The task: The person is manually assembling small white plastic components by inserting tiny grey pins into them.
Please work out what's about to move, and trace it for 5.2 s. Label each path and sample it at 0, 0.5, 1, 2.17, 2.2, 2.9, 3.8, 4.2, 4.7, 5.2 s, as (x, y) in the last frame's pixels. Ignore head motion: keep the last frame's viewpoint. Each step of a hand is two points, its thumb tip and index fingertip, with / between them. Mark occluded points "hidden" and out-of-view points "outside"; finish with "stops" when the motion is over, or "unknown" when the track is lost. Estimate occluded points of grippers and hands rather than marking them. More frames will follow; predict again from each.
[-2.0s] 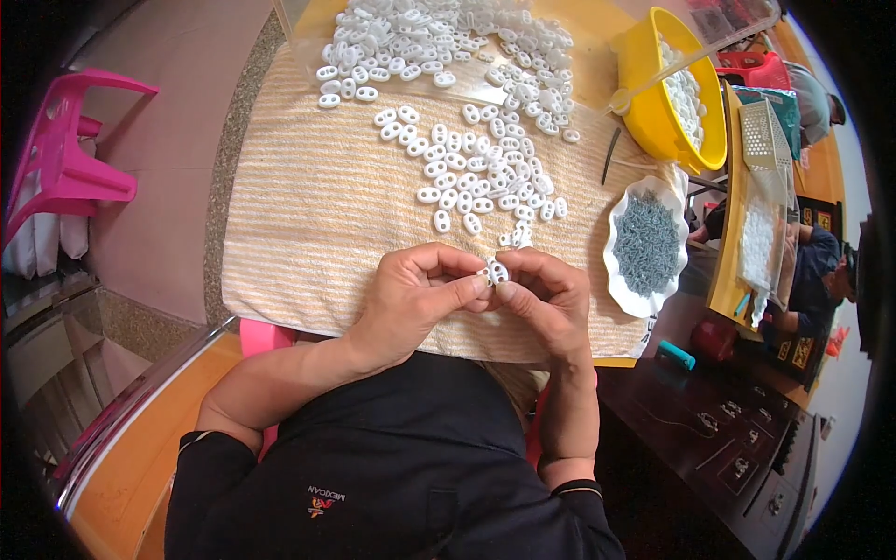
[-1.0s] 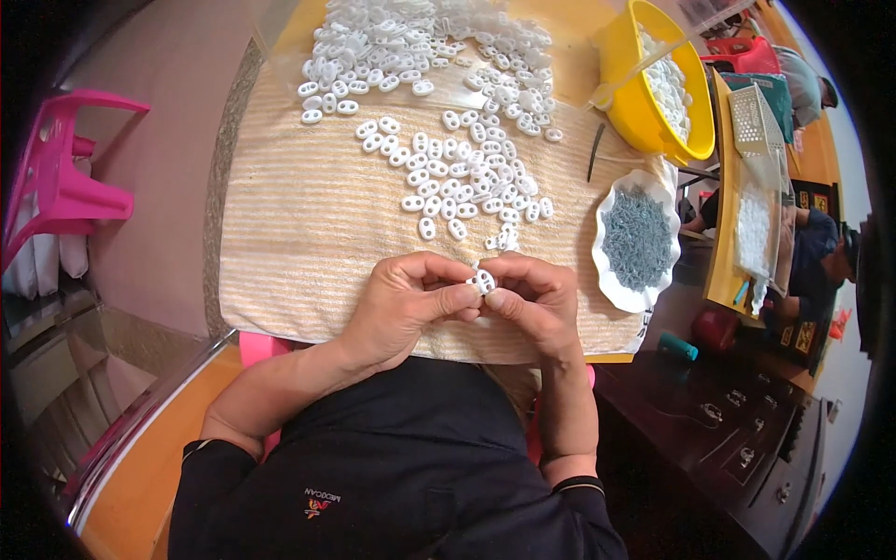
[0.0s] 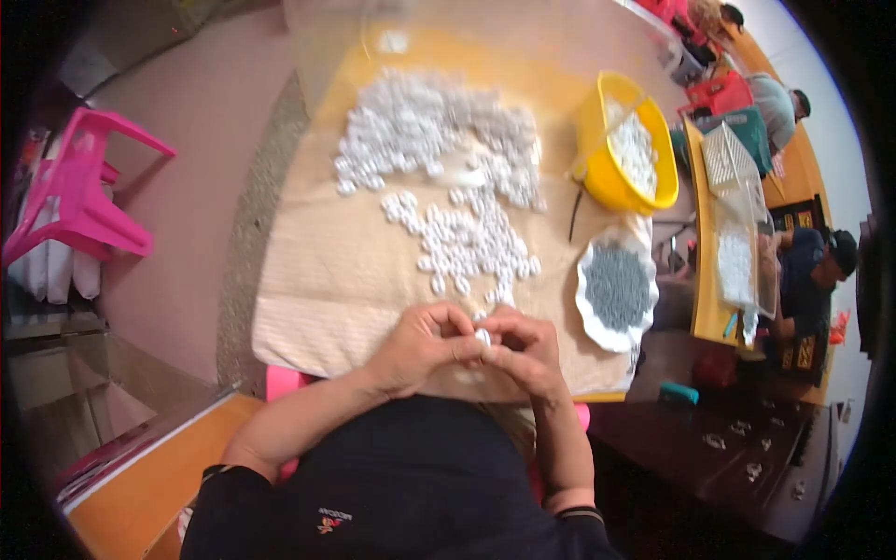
white oval plastic housing: (483, 337) (486, 336) (483, 349) (513, 319) (515, 318) hidden hidden hidden hidden hidden
left hand: (476, 344)/(467, 337) (481, 342)/(477, 336) (480, 349)/(474, 346) (477, 330)/(477, 332) (478, 330)/(478, 332) (481, 332)/(478, 335) (477, 325)/(475, 328) (476, 321)/(475, 325) (476, 321)/(474, 323) (479, 323)/(482, 323)
right hand: (481, 349)/(476, 328) (488, 350)/(479, 327) (483, 357)/(476, 336) (512, 329)/(512, 314) (512, 327)/(513, 311) (673, 185)/(678, 176) (526, 283)/(522, 269) (513, 291)/(508, 280) (505, 298)/(507, 289) (498, 323)/(496, 315)

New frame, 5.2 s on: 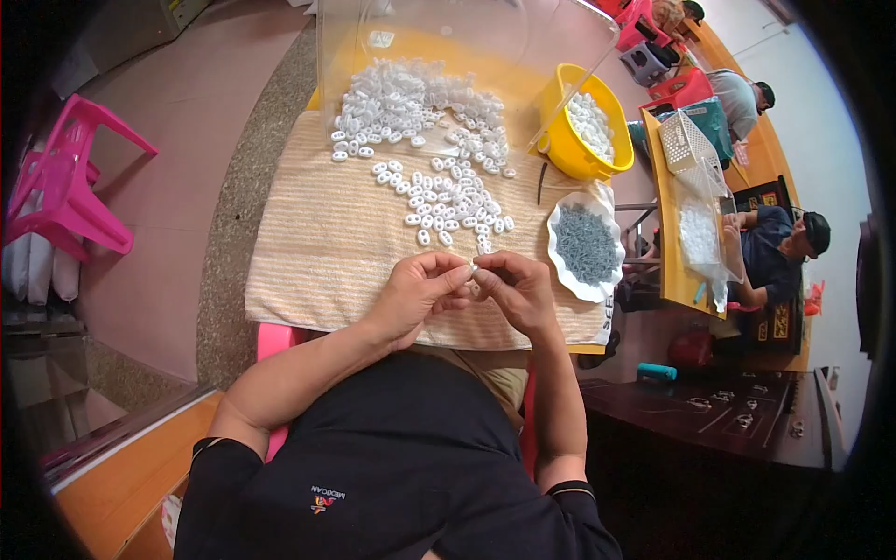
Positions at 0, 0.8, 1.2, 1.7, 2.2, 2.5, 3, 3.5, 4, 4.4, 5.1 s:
small white plastic insert: (473, 267) (476, 287) (471, 285) (474, 288) (475, 291) (471, 291) (476, 299) stops
left hand: (462, 269)/(465, 270) (469, 282)/(472, 280) (466, 283)/(469, 279) (467, 285)/(469, 280) (466, 288)/(471, 285) (466, 290)/(471, 278) (470, 298)/(472, 288) stops
right hand: (479, 273)/(477, 266) (477, 294)/(475, 284) (477, 293)/(473, 282) (482, 292)/(475, 282) (482, 294)/(480, 287) (499, 290)/(498, 278) (573, 267)/(576, 260) stops

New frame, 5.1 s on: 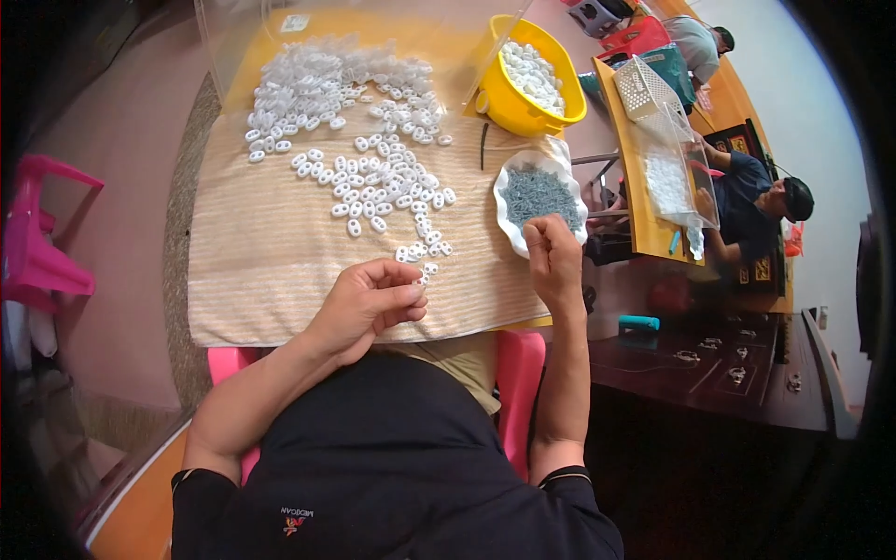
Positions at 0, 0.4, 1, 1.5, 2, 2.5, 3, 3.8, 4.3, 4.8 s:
left hand: (415, 288)/(417, 278) (422, 290)/(424, 282) (419, 289)/(420, 281) (415, 285)/(422, 274) (414, 286)/(420, 274) (416, 287)/(421, 276) (415, 289)/(419, 278) (405, 275)/(410, 266) (404, 273)/(408, 266) unknown
right hand: (530, 229)/(531, 232) (442, 286)/(447, 282) (434, 294)/(435, 287) (439, 284)/(438, 287) (437, 283)/(437, 285) (435, 284)/(437, 285) (430, 284)/(434, 286) (450, 250)/(448, 236) (442, 252)/(450, 244) (449, 248)/(447, 233)

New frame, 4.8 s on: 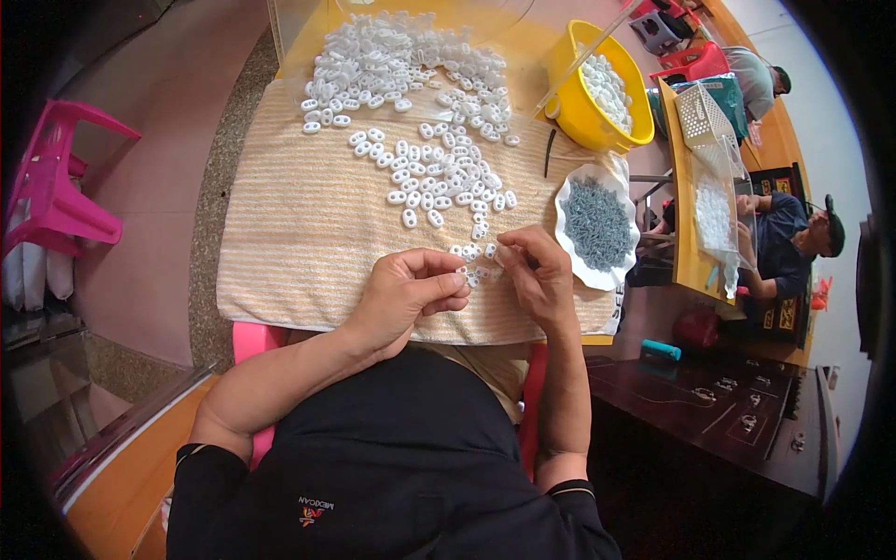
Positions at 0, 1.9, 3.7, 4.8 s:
white oval plastic housing: (501, 252) (481, 271) (491, 268) (473, 274)
right hand: (503, 253)/(503, 238) (485, 279)/(480, 254) (492, 272)/(486, 254) (482, 278)/(478, 269)

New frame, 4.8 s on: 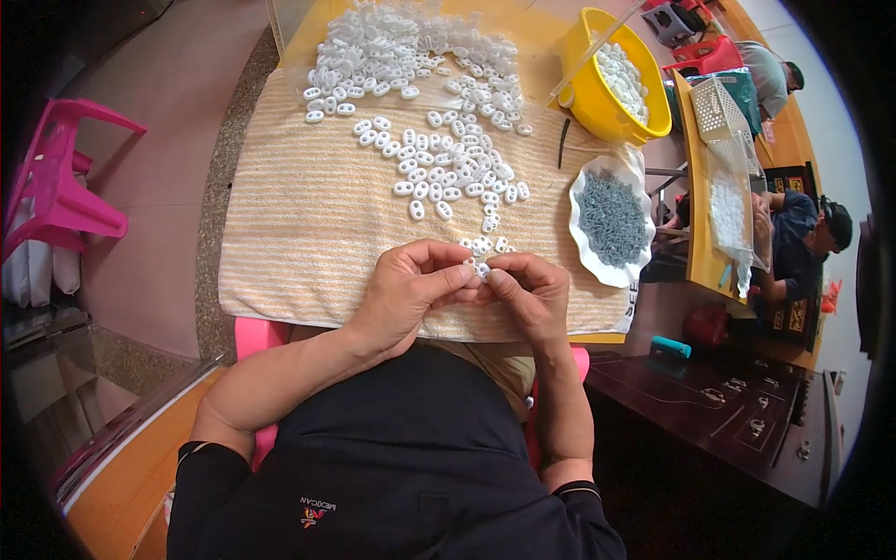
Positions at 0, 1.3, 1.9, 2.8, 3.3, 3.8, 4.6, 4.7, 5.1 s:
left hand: (463, 268)/(468, 256) (464, 267)/(466, 257) (464, 269)/(468, 259) (466, 275)/(470, 267) (467, 274)/(471, 266) (468, 275)/(473, 267) (475, 280)/(477, 271) (477, 283)/(477, 273) (481, 291)/(477, 282)
right hand: (492, 273)/(488, 263) (486, 279)/(484, 257) (493, 275)/(490, 251) (494, 278)/(489, 256) (492, 279)/(488, 255) (488, 281)/(484, 259) (489, 285)/(484, 264) (490, 287)/(485, 267) (494, 293)/(485, 273)

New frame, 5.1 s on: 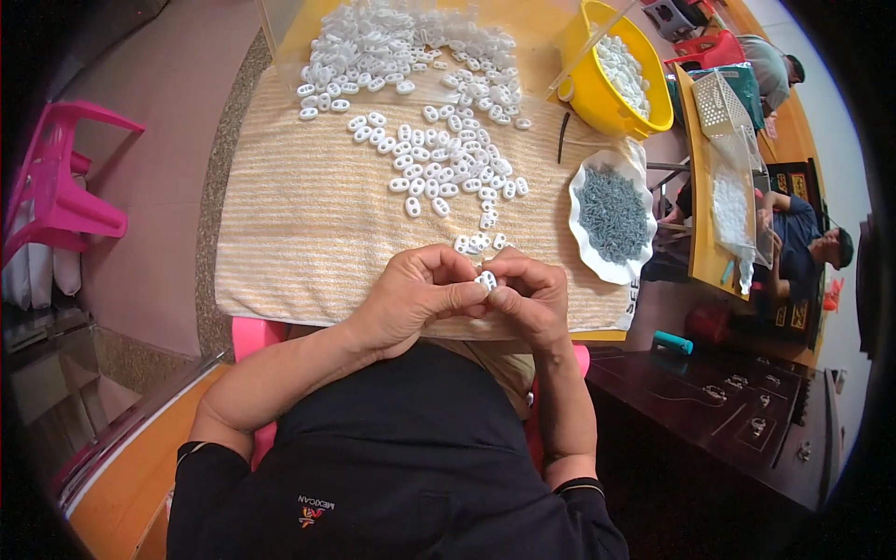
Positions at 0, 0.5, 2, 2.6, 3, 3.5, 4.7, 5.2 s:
small white plastic insert: hidden hidden (507, 248) (481, 274) (486, 295) (489, 297) (483, 287) (485, 278)
tiny grey pin: hidden hidden hidden hidden hidden hidden (608, 216) (494, 272)
left hand: (478, 289)/(475, 280) (479, 303)/(471, 294) (471, 263)/(469, 265) (474, 275)/(479, 275) (481, 296)/(482, 294) (482, 301)/(490, 288) (478, 293)/(481, 283) (477, 284)/(481, 273)
right hand: (492, 290)/(483, 271) (481, 308)/(479, 288) (515, 257)/(520, 242) (489, 286)/(491, 278) (492, 303)/(489, 295) (598, 235)/(603, 222) (609, 223)/(609, 222) (500, 273)/(498, 275)

